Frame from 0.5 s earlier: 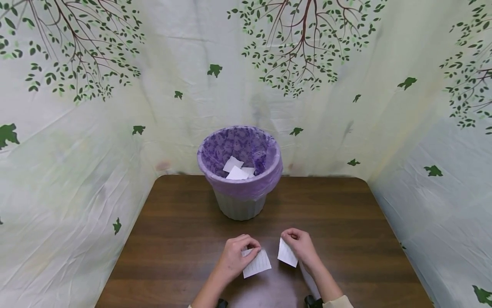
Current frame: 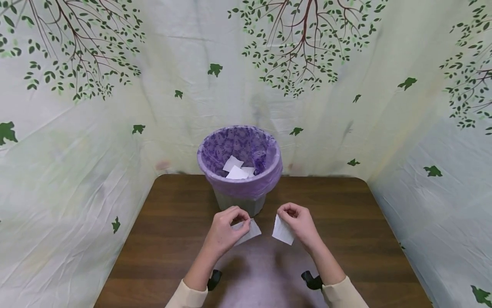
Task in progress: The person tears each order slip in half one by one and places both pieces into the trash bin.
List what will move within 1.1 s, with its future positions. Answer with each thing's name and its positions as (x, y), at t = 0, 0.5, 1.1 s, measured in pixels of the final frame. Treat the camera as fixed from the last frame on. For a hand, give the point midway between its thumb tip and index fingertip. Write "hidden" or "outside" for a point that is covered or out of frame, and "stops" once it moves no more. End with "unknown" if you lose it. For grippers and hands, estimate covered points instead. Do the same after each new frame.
torn white order slip half: (248, 231) (244, 184) (241, 161)
torn white order slip half: (283, 230) (274, 187) (264, 165)
left hand: (241, 221) (236, 174) (230, 150)
right hand: (271, 212) (264, 168) (256, 145)

